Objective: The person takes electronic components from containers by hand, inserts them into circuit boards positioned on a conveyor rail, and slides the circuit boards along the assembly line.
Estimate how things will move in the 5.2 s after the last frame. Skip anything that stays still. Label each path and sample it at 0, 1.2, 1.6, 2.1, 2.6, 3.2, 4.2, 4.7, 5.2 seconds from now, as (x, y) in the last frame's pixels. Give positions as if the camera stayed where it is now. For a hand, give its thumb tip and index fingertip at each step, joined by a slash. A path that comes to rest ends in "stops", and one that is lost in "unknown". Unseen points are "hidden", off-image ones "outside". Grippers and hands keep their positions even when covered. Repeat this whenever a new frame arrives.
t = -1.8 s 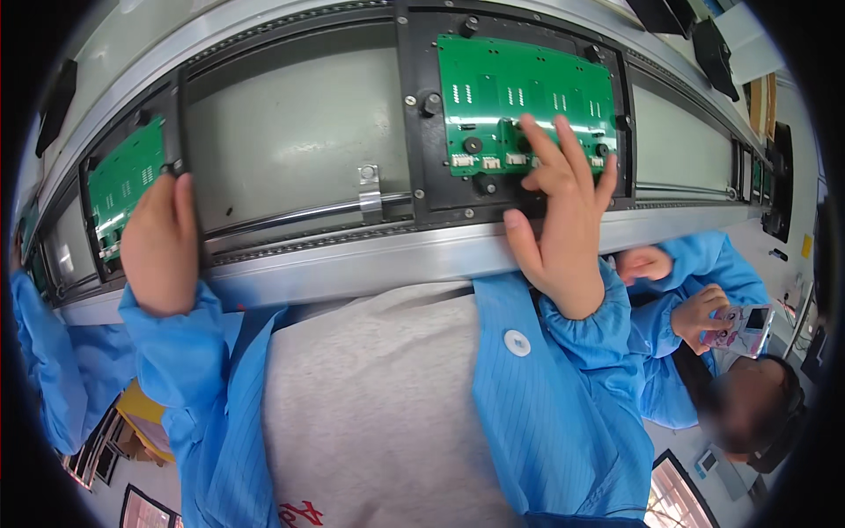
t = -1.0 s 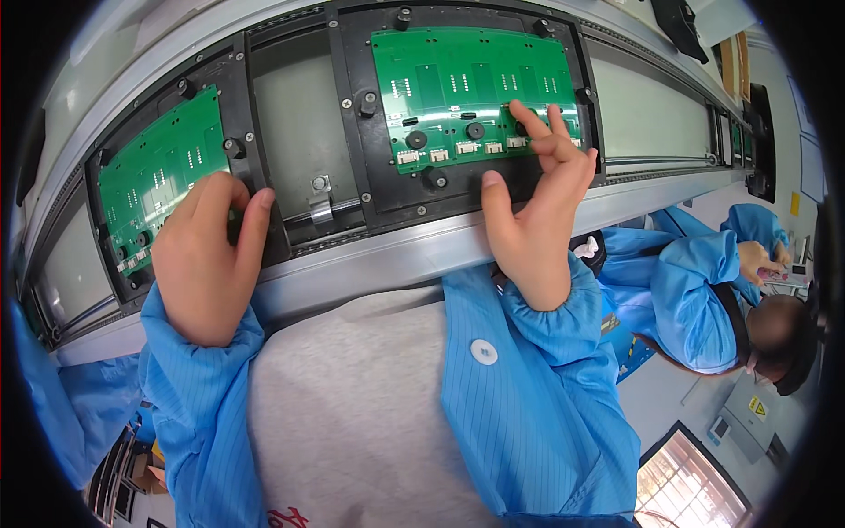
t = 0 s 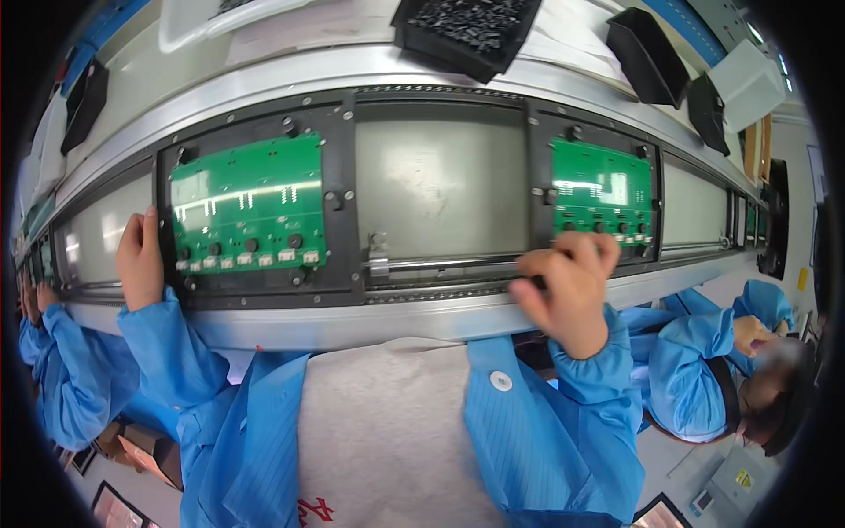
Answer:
green circuit board in black carrier: (601, 195) (700, 207) stops
green circuit board in black carrier: (247, 205) (338, 195) (339, 186) stops
handful of small black capacitors: hidden hidden (291, 239) (277, 244) hidden hidden hidden (222, 258) (191, 275)
small black capacitor: hidden hidden hidden (276, 272) (264, 273) hidden hidden (403, 199) (380, 221)
small black capacitor: hidden hidden hidden hidden hidden hidden hidden (234, 268) (204, 291)
left hand: (146, 214)/(149, 233) (173, 193)/(179, 217) (254, 176)/(332, 183) (223, 177)/(322, 179) (275, 253)/(306, 257) (264, 251)/(270, 255) (266, 274)/(282, 274) (216, 194)/(252, 195) (168, 215)/(211, 219)
right hand: (510, 280)/(526, 269) (479, 192)/(492, 177) (309, 253)/(307, 228) (319, 274)/(311, 253) (304, 288)/(318, 266) (285, 249)/(301, 245) (289, 258)/(292, 253) (445, 210)/(441, 204) (428, 226)/(419, 223)

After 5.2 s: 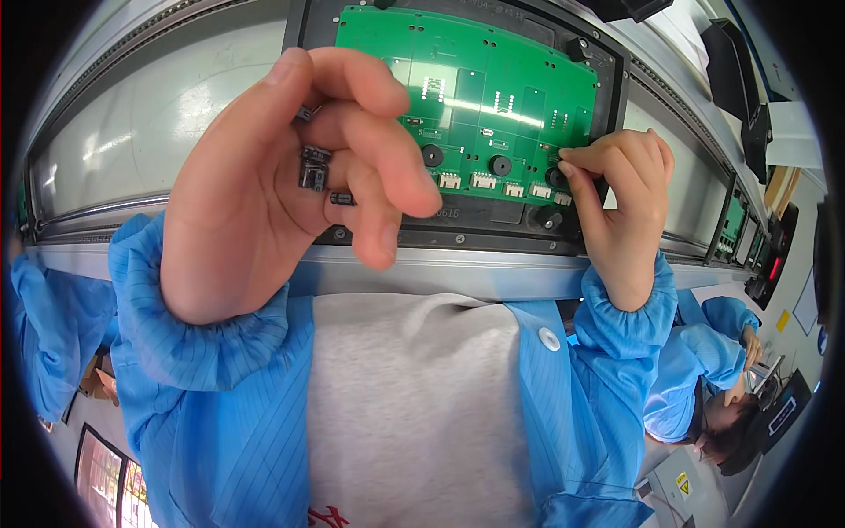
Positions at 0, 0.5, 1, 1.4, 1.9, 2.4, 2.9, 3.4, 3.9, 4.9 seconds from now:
handful of small black capacitors: (316, 168) (333, 171) (369, 162) (381, 162) (365, 175) (349, 188) (333, 202) (325, 203) (308, 195) (267, 178)
small black capacitor: (557, 156) (555, 154) hidden hidden hidden (615, 164) hidden hidden hidden hidden
small black capacitor: (342, 198) (355, 201) (402, 182) (413, 188) (470, 188) (389, 175) (559, 142) (522, 142) (516, 141) hidden
left hand: (289, 56)/(390, 81) (308, 43)/(414, 96) (327, 52)/(454, 88) (339, 53)/(472, 88) (449, 188)/(458, 191) (371, 161)/(395, 166) (355, 136)/(431, 130) (345, 124)/(433, 129) (313, 110)/(404, 113) (228, 129)/(313, 140)
right hand: (574, 172)/(573, 167) (583, 168)/(580, 164) (551, 163)/(543, 141) (442, 189)/(434, 177) (489, 193)/(493, 185) (436, 161)/(449, 163) (571, 157)/(575, 148) (541, 153)/(542, 146) (545, 143)/(548, 139) (665, 110)/(685, 122)

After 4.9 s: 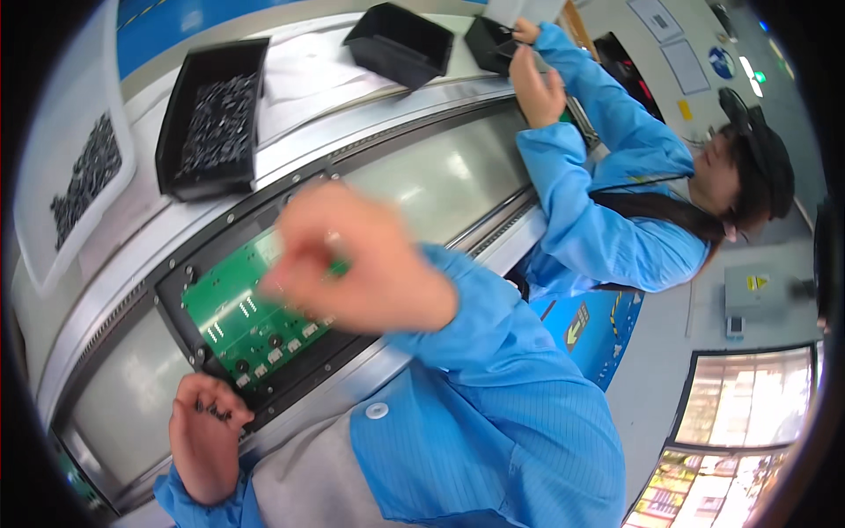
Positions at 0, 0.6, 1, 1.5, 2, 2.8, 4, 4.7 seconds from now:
handful of small black capacitors: (211, 411) (184, 411) hidden hidden hidden hidden hidden (209, 435)
left hand: (182, 400)/(216, 382) (166, 408)/(189, 404) (167, 398)/(192, 399) (155, 377)/(186, 360) (171, 384)/(205, 360) (181, 391)/(195, 390) unknown
right hand: (278, 270)/(291, 260) (550, 183)/(574, 202) (349, 195)/(360, 198) (198, 406)/(193, 395) (208, 401)/(200, 392) (203, 401)/(200, 392) (303, 311)/(298, 308) (304, 300)/(296, 300)

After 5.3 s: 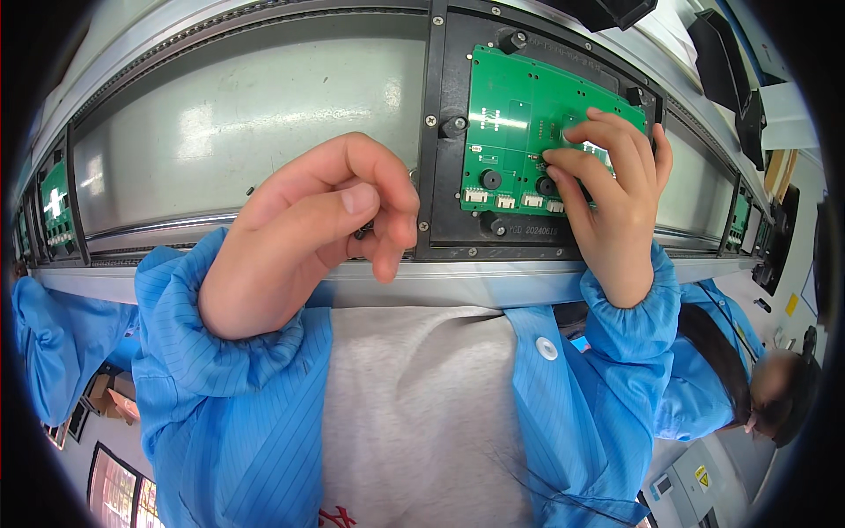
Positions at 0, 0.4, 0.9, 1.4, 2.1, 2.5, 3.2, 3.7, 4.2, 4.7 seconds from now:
green circuit board in black carrier: (57, 211) (57, 211) (57, 211) (57, 211) (57, 211) (57, 211) (57, 211) (57, 211) (57, 212) (63, 180)
handful of small black capacitors: (361, 234) (354, 235) (359, 209) (372, 196) (322, 193) (316, 197) hidden hidden hidden hidden
small black capacitor: hidden hidden hidden (388, 187) (502, 158) (495, 161) hidden hidden hidden hidden
right hand: (563, 171)/(563, 164) (562, 170)/(562, 158) (571, 161)/(566, 148) (422, 194)/(405, 173) (518, 166)/(517, 160) (516, 165)/(515, 159) (417, 329)/(423, 297) (423, 279)/(412, 259) unknown

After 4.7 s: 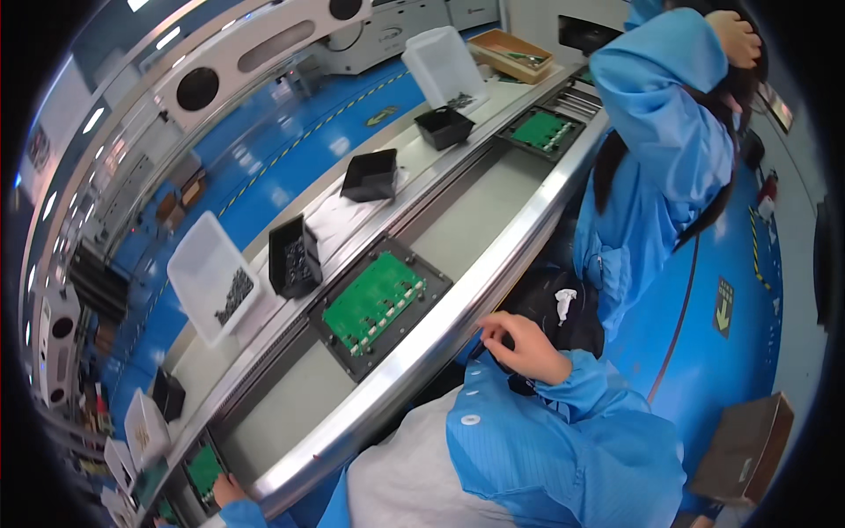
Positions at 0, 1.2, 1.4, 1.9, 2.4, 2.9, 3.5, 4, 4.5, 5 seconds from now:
green circuit board in black carrier: (205, 473) (298, 383) stops
handful of small black capacitors: hidden hidden hidden hidden hidden (314, 344) (318, 362) (322, 359) stops
left hand: (230, 472)/(225, 477) (295, 267)/(289, 268) (297, 273)/(294, 269) (292, 266)/(287, 268) (283, 263)/(294, 258) (313, 332)/(316, 341) (315, 347)/(317, 353) (318, 349)/(325, 344) (321, 350)/(333, 339) (318, 347)/(335, 339)
right hand: (489, 340)/(479, 321) (422, 342)/(407, 329) (418, 345)/(406, 330) (419, 345)/(407, 330) (346, 325)/(336, 307) (300, 343)/(292, 339) (306, 354)/(299, 347) (316, 355)/(310, 347) stops

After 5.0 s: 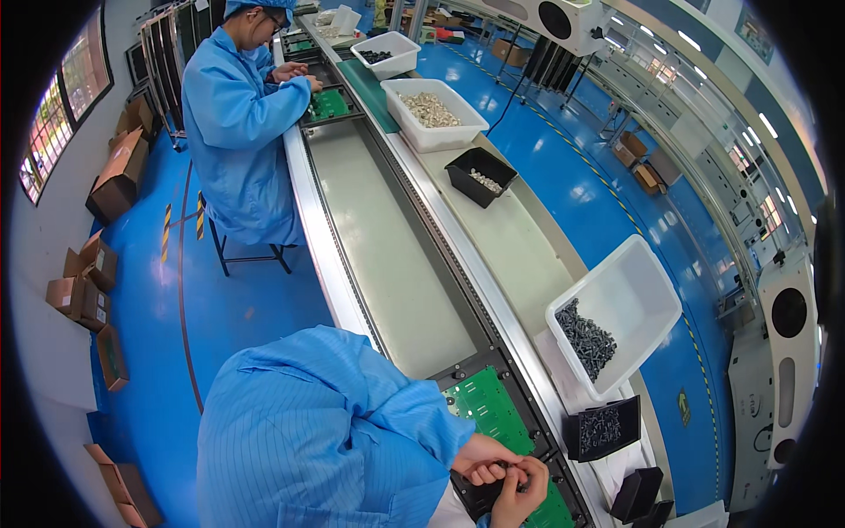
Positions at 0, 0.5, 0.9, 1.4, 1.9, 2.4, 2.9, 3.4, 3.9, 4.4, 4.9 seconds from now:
left hand: (521, 464)/(523, 484) (521, 463)/(522, 484) (520, 466)/(520, 487) (517, 468)/(518, 483) (517, 463)/(515, 470) (519, 463)/(512, 467) (517, 460)/(514, 465) (512, 461)/(509, 467) (498, 431)/(497, 436) (498, 433)/(497, 439) (481, 479)/(473, 490)
right hand: (513, 467)/(520, 463) (512, 468)/(519, 461) (515, 469)/(520, 465) (517, 470)/(519, 468) (523, 467)/(525, 464) (523, 466)/(530, 460) (522, 466)/(527, 462) (514, 470)/(522, 466) (506, 449)/(515, 449) (505, 450)/(514, 450) (511, 481)/(517, 478)

